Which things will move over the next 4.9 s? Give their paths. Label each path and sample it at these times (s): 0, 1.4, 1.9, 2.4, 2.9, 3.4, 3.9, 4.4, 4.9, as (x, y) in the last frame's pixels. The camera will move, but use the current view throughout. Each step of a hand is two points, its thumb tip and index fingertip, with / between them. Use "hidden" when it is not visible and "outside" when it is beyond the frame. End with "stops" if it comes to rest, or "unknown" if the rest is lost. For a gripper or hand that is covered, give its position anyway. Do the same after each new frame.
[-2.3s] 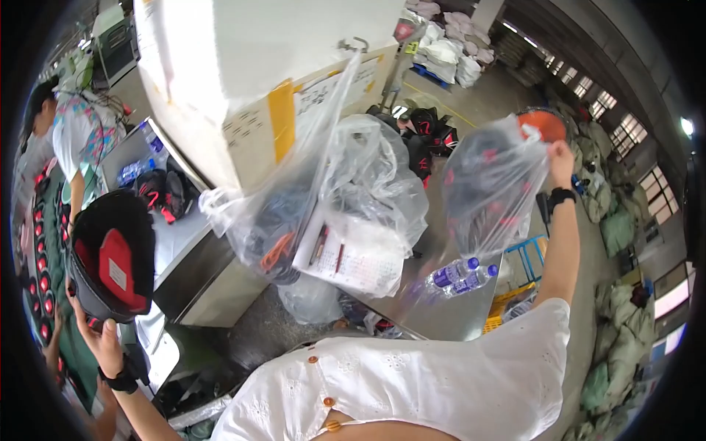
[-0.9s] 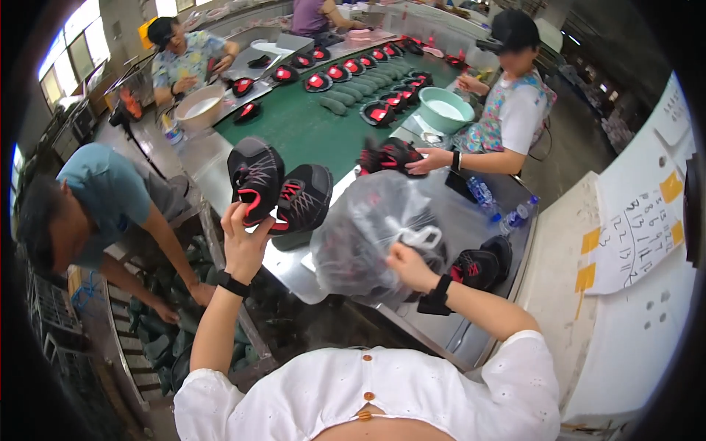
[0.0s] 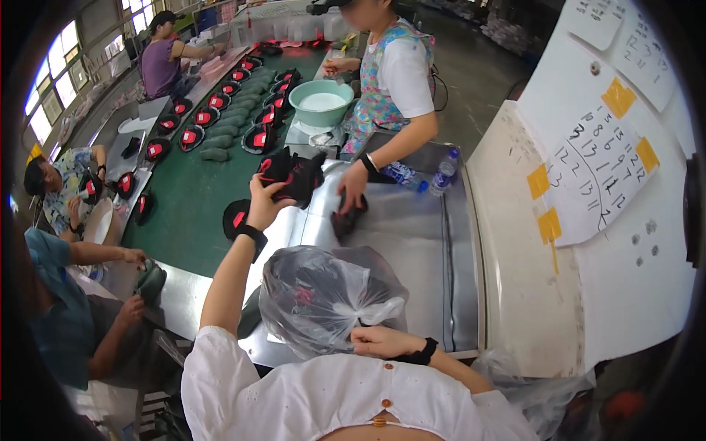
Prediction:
clear plastic bag of shoe uppers: (329, 298) (296, 287) (290, 287) (327, 295) (325, 308) (319, 313) (309, 320) (315, 297) (314, 294)
black and red shoe upper: (289, 176) (146, 185) (158, 164) (158, 164) (158, 164) (158, 164) hidden hidden hidden
left hand: (290, 202)/(282, 183) (145, 198)/(138, 180) (281, 257)/(276, 217) (328, 319)/(323, 290) (316, 296)/(310, 286) (320, 293)/(315, 291) (287, 284)/(289, 282) (222, 326)/(209, 317) (292, 357)/(288, 356)
right hand: (356, 351)/(360, 348) (362, 330)/(360, 322) (356, 334)/(348, 324) (350, 279)/(348, 240) (348, 294)/(355, 288) (345, 282)/(355, 279) (346, 297)/(336, 269) (382, 247)/(379, 236) (369, 306)/(376, 300)

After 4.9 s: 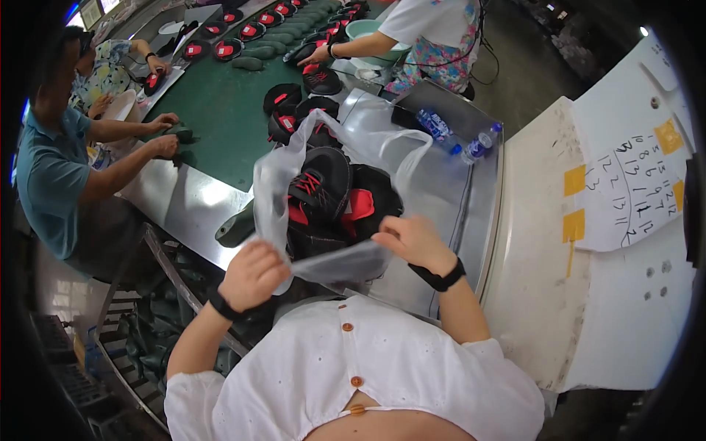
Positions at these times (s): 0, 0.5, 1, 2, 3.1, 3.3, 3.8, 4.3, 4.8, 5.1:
clear plastic bag of shoe uppers: (336, 198) (328, 217) stops
black and red shoe upper: (320, 185) (320, 185) (310, 186) (366, 186) (411, 133) (384, 147) stops
black and red shoe upper: hidden hidden hidden (287, 230) (275, 144) (229, 163) (265, 180) (279, 183) (256, 129) (268, 141)
black and red shoe upper: (373, 202) (373, 202) (373, 202) (373, 202) (373, 202) (373, 202) (365, 208) (403, 172) (326, 205) (411, 133)
left hand: (283, 272)/(279, 269) (263, 248)/(257, 225) (283, 242)/(286, 197) (277, 256)/(295, 242) (258, 186)/(242, 137) (234, 224)/(250, 197) (256, 253)/(258, 227) (251, 175)/(259, 167) (244, 165)/(245, 164) (228, 162)/(234, 162)
right hand: (380, 239)/(388, 237) (400, 227)/(398, 226) (335, 202)/(355, 160) (394, 199)/(388, 178) (437, 131)/(427, 126) (409, 133)/(408, 131) (367, 185)/(379, 188) (441, 194)/(439, 164) (379, 194)/(362, 182) (433, 148)/(418, 140)

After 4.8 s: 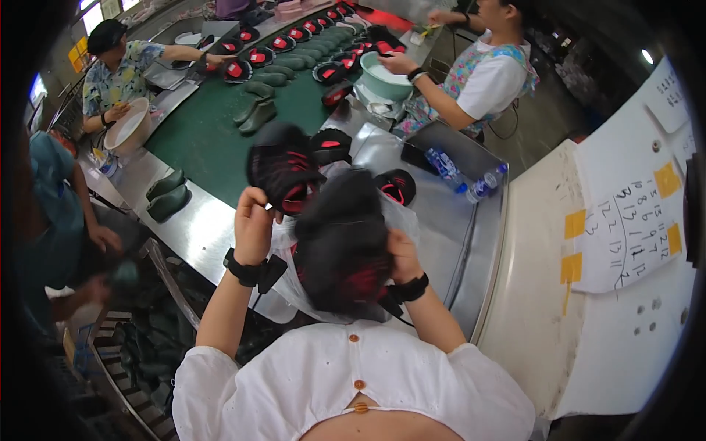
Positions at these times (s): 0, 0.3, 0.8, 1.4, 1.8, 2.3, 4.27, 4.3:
black and red shoe upper: (282, 168) (291, 177) (225, 185) (278, 137) (250, 128) (269, 139) (182, 112) (182, 112)
black and red shoe upper: (342, 243) (425, 174) (403, 199) stops
left hand: (266, 198)/(267, 197) (248, 191)/(255, 192) (234, 191)/(235, 186) (276, 148)/(275, 146) (247, 131)/(246, 132) (264, 145)/(266, 136) (304, 226)/(301, 200) (312, 232)/(310, 206)
right hand: (393, 235)/(377, 222) (444, 190)/(431, 181) (429, 225)/(429, 224) (437, 242)/(436, 240) (452, 239)/(451, 238) (448, 240)/(446, 239) (375, 243)/(382, 216) (376, 242)/(385, 214)

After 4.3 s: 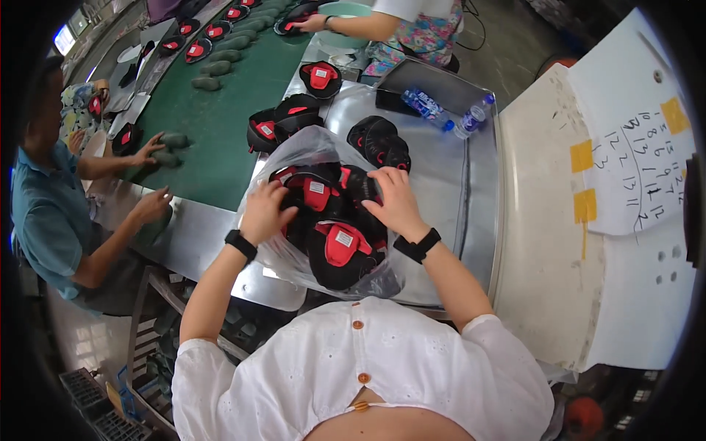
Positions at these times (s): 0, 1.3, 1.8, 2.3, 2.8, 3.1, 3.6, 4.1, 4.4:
black and red shoe upper: (303, 195) (325, 206) (274, 197) (340, 214) (265, 180) (230, 193) (136, 123) (120, 166) (120, 166)
black and red shoe upper: (360, 190) (376, 178) (385, 175) (384, 163) (353, 173) (311, 180) (139, 109) (112, 166) hidden
black and red shoe upper: (342, 254) (342, 254) (342, 254) (342, 254) (342, 254) (342, 254) (342, 254) (346, 237) (342, 247)
left hand: (295, 215)/(286, 187) (306, 214)/(304, 185) (277, 217)/(310, 189) (314, 230)/(322, 193) (294, 201)/(287, 179) (287, 211)/(294, 194) (140, 142)/(143, 144) (301, 225)/(304, 201) (291, 275)/(292, 249)
right hand: (365, 208)/(368, 176) (398, 192)/(395, 182) (390, 212)/(375, 202) (380, 207)/(373, 176) (353, 213)/(349, 189) (329, 224)/(320, 203) (364, 220)/(358, 220) (343, 232)/(340, 218) (354, 233)/(350, 204)

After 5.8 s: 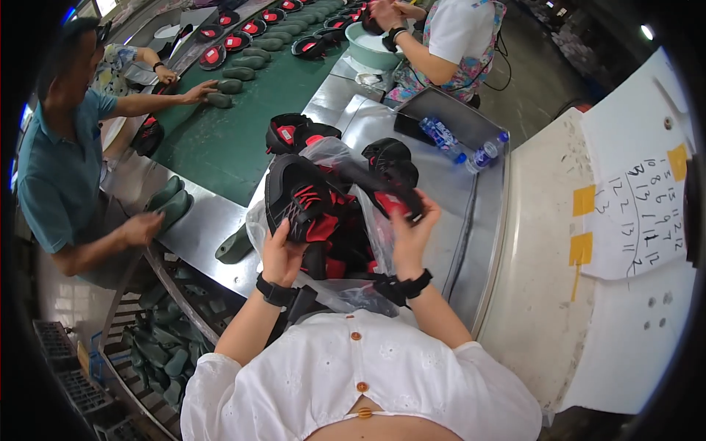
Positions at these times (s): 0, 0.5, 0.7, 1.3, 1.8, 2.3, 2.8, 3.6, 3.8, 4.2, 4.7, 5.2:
black and red shoe upper: (301, 198) (367, 167) (382, 185) (233, 240) (233, 208) (221, 224) (295, 231) (277, 202) (278, 200) (297, 209) (274, 190) (211, 144)
black and red shoe upper: (384, 190) (455, 177) (407, 202) (391, 182) stops
black and red shoe upper with paper tag: hidden hidden hidden (319, 189) (329, 179) (336, 186) (369, 245) (368, 220) (372, 214) (367, 234) (334, 219) (361, 231)
left hand: (285, 219)/(295, 208) (354, 178)/(361, 170) (366, 225)/(379, 204) (235, 261)/(228, 243) (253, 250)/(251, 218) (242, 251)/(229, 221) (251, 226)/(271, 213) (240, 217)/(256, 206) (246, 214)/(261, 203) (253, 199)/(288, 194) (273, 194)/(279, 192) (188, 139)/(191, 141)
right hand: (392, 211)/(415, 199) (452, 199)/(479, 198) (407, 228)/(436, 213) (314, 209)/(314, 176) (346, 212)/(330, 187) (331, 208)/(323, 208) (376, 226)/(353, 217) (406, 205)/(397, 189) (407, 197)/(398, 187) (378, 220)/(362, 214) (367, 194)/(359, 187) (393, 215)/(386, 210)

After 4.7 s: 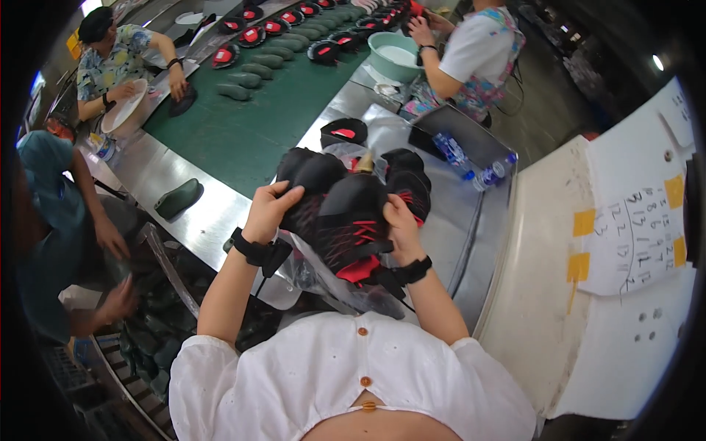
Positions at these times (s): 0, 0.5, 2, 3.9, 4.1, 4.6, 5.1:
black and red shoe upper: (306, 187) (232, 135) (200, 110) hidden hidden hidden hidden
black and red shoe upper with paper tag: (353, 224) (375, 238) (360, 266) (455, 319) (440, 323) (430, 326) (423, 401)
small black thread snips: hidden hidden hidden outside outside outside (449, 422)
left hand: (299, 192)/(304, 191) (209, 126)/(211, 129) (356, 273)/(358, 246) (467, 312)/(478, 289) (452, 312)/(460, 290) (433, 316)/(443, 302) (426, 394)/(422, 389)
right hand: (388, 202)/(380, 196) (408, 225)/(401, 221) (384, 241)/(377, 240) outside outside outside (446, 430)/(451, 429)

